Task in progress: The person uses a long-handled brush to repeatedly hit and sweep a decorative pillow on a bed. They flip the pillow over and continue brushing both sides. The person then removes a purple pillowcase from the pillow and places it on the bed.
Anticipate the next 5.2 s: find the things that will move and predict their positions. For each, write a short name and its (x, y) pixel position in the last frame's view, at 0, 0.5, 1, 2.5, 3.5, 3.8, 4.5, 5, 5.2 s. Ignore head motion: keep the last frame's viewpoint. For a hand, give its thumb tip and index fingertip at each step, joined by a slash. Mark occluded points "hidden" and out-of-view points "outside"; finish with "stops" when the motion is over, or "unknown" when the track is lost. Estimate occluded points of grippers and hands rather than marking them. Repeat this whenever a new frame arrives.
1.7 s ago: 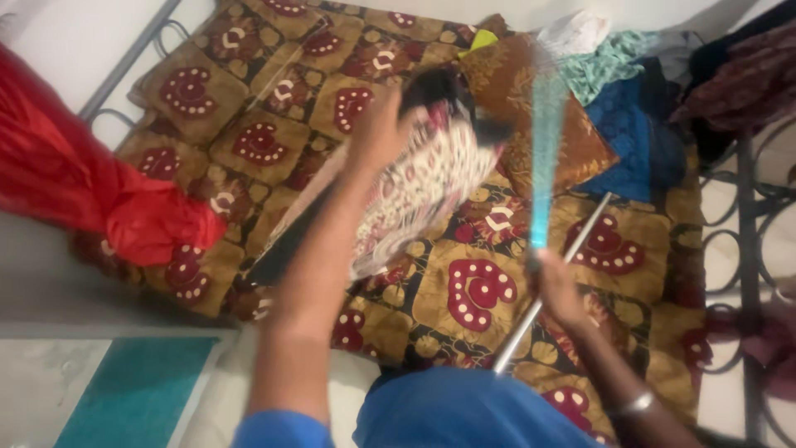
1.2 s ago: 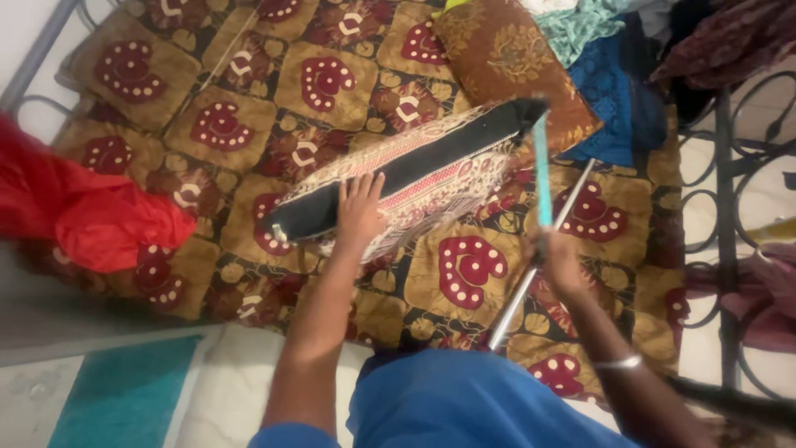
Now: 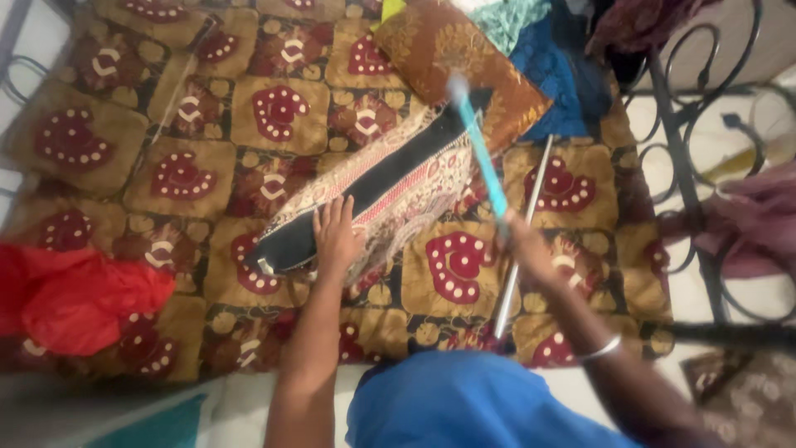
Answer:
turquoise long-handled brush: (484, 162) (453, 198) (434, 216) (560, 141) (392, 156) (327, 275) (309, 226) (362, 228) (439, 111)
cream patterned pillow cover with black border: (373, 193) (375, 191) (375, 191) (355, 180) (359, 187) stops
left hand: (361, 229)/(347, 196) (365, 227)/(349, 193) (368, 227)/(350, 193) (289, 233)/(270, 222) (216, 234)/(243, 223) (213, 237)/(247, 223) (238, 228)/(254, 224) (261, 233)/(251, 230) (264, 234)/(250, 230)
right hand: (509, 213)/(496, 231) (482, 242)/(467, 266) (470, 250)/(465, 273) (477, 204)/(460, 215) (405, 242)/(396, 267) (377, 308)/(383, 320) (389, 266)/(391, 289) (422, 255)/(422, 275) (447, 216)/(442, 237)

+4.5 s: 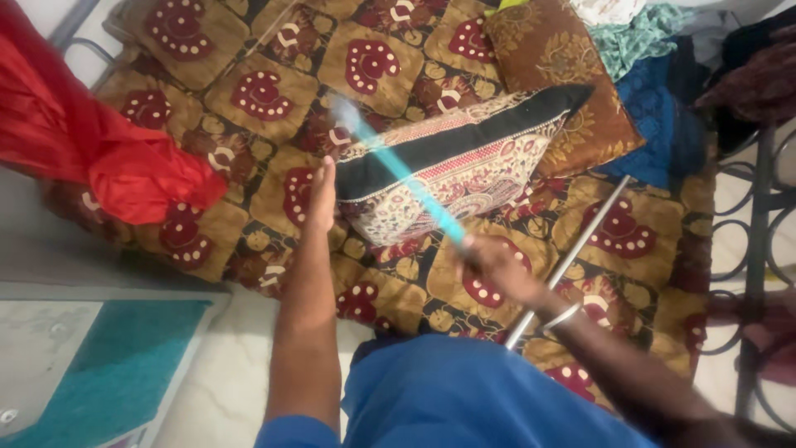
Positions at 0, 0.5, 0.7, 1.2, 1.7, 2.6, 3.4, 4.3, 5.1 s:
turquoise long-handled brush: (408, 180) (446, 202) (574, 115) (586, 114) (578, 106) (580, 168) (554, 153) (462, 218) (491, 164)
left hand: (329, 160)/(339, 163) (340, 175)/(331, 168) (342, 176)/(330, 168) (343, 179)/(330, 170) (341, 185)/(327, 174) (342, 183)/(329, 174) (343, 186)/(331, 176) (350, 180)/(340, 173) (320, 168)/(343, 172)
right hand: (470, 245)/(460, 267) (494, 248)/(485, 267) (539, 219)/(523, 238) (571, 214)/(550, 215) (590, 201)/(572, 213) (562, 221)/(548, 230) (550, 228)/(529, 245) (476, 264)/(465, 285) (498, 261)/(482, 272)

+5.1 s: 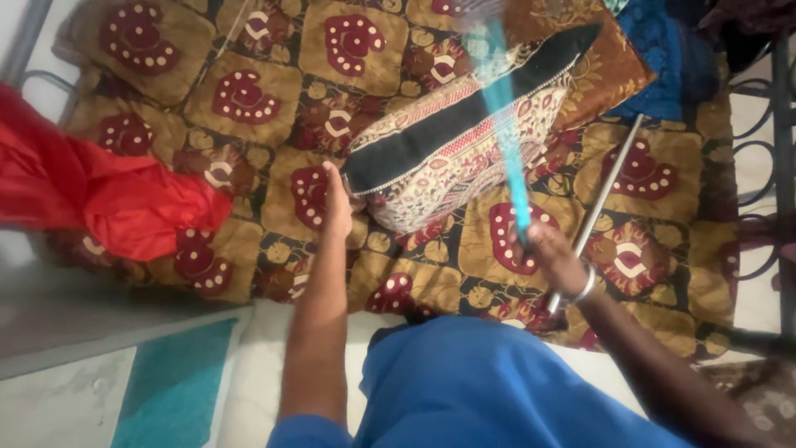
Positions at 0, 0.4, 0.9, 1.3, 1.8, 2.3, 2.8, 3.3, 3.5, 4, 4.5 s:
turquoise long-handled brush: (506, 131) (424, 203) (435, 196) (349, 230) (507, 171) (518, 159) (585, 96) (623, 81) (566, 96) (704, 52) (593, 89)
cream patterned pillow cover with black border: (460, 134) (461, 130) (458, 127) (455, 131) (453, 126) (456, 132) (484, 130) (504, 111) (513, 115) (495, 109) (516, 120)
purple inner pillow: hidden hidden hidden hidden hidden hidden hidden (409, 104) (428, 107) (448, 68) (487, 74)
left hand: (323, 164)/(345, 162) (314, 166)/(346, 166) (342, 163)/(352, 163) (334, 167)/(346, 173) (336, 179)/(337, 180) (335, 175)/(338, 174) (384, 58)/(372, 70) outside (539, 30)/outside (487, 65)/(437, 32) (512, 93)/(497, 29)
right hand: (529, 232)/(512, 245) (491, 250)/(490, 267) (480, 247)/(482, 264) (496, 244)/(501, 253) (552, 219)/(545, 224) (561, 206)/(560, 209) (605, 176)/(593, 183) (620, 175)/(602, 185) (591, 184)/(581, 200) (692, 159)/(658, 178) (616, 169)/(601, 185)

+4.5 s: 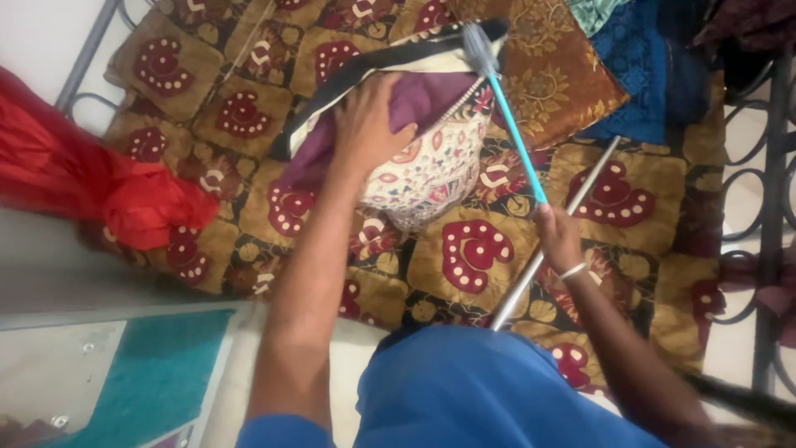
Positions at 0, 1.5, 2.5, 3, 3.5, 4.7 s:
turquoise long-handled brush: (512, 128) (329, 164) stops
cream patterned pillow cover with black border: (417, 156) (377, 158) (383, 174) (391, 171) (401, 176) (392, 176)
purple inner pillow: (386, 112) (314, 129) (301, 164) (315, 148) (325, 147) (358, 134)
left hand: (413, 130)/(391, 73) (390, 112)/(370, 63) (393, 99)/(397, 86) (434, 83)/(420, 50) (431, 92)/(432, 83) (421, 61)/(426, 38)
right hand: (546, 208)/(536, 223) (439, 48)/(439, 48) (434, 99)/(439, 101) (451, 73)/(448, 67) (456, 104)/(459, 105) (413, 93)/(424, 93)

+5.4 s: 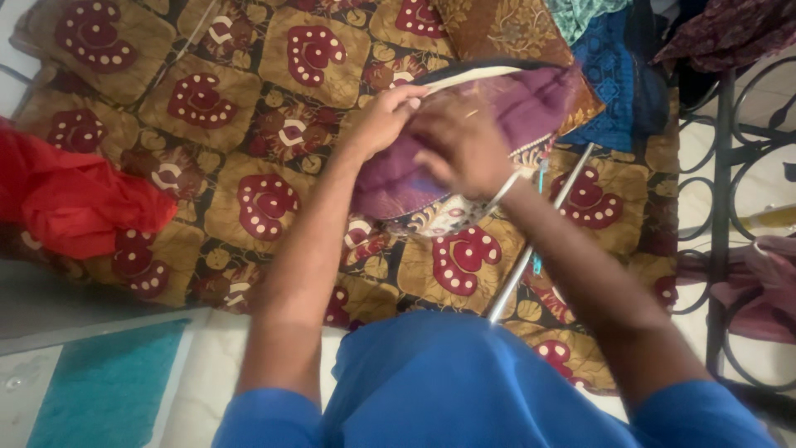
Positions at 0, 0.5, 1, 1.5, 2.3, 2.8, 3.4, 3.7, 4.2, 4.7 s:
cream patterned pillow cover with black border: (454, 209) (452, 210) (472, 180) (465, 189) (452, 193) (426, 200) (477, 173) (485, 178) (443, 212) (443, 212)
purple inner pillow: (466, 134) (483, 127) (519, 99) (512, 101) (510, 89) (464, 97) (429, 110) (414, 126) (397, 153) (383, 169)
left hand: (413, 105)/(422, 94) (407, 106)/(412, 90) (421, 118)/(424, 122) (407, 138)/(402, 133) (444, 100)/(423, 120) (394, 82)/(379, 108) (466, 96)/(445, 63) (512, 95)/(491, 54) (449, 100)/(439, 102) (442, 127)/(437, 123)
right hand: (420, 163)/(419, 129) (413, 169)/(433, 154) (474, 115)/(501, 110) (457, 124)/(482, 117) (458, 134)/(472, 125) (426, 184)/(430, 170) (410, 221)/(411, 221) (411, 244)/(410, 242) (486, 127)/(490, 109) (477, 143)/(470, 128)

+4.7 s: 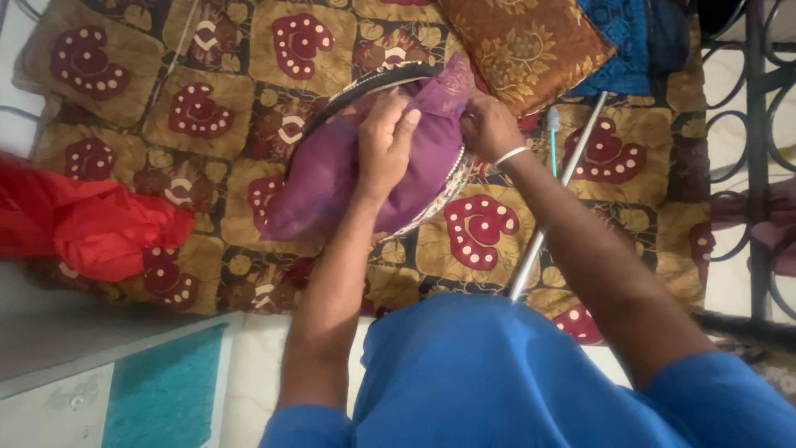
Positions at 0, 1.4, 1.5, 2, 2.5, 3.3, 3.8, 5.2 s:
cream patterned pillow cover with black border: (435, 197) (459, 187) (462, 183) (452, 137) (435, 166) (447, 179) (447, 196) (425, 198)
purple inner pillow: (367, 162) (500, 90) (503, 78) (563, 76) (532, 99) (527, 90) (515, 91) (373, 150)
left hand: (417, 111)/(412, 107) (456, 143)/(429, 113) (465, 147)/(439, 110) (429, 173)/(414, 150) (428, 161)/(424, 159) (426, 132)/(418, 125) (452, 124)/(421, 94) (393, 133)/(354, 121)
right hand: (463, 118)/(454, 102) (540, 65)/(546, 38) (491, 106)/(499, 58) (514, 53)/(526, 69) (469, 80)/(478, 84) (478, 54)/(492, 52) (426, 134)/(426, 89) (421, 98)/(451, 80)

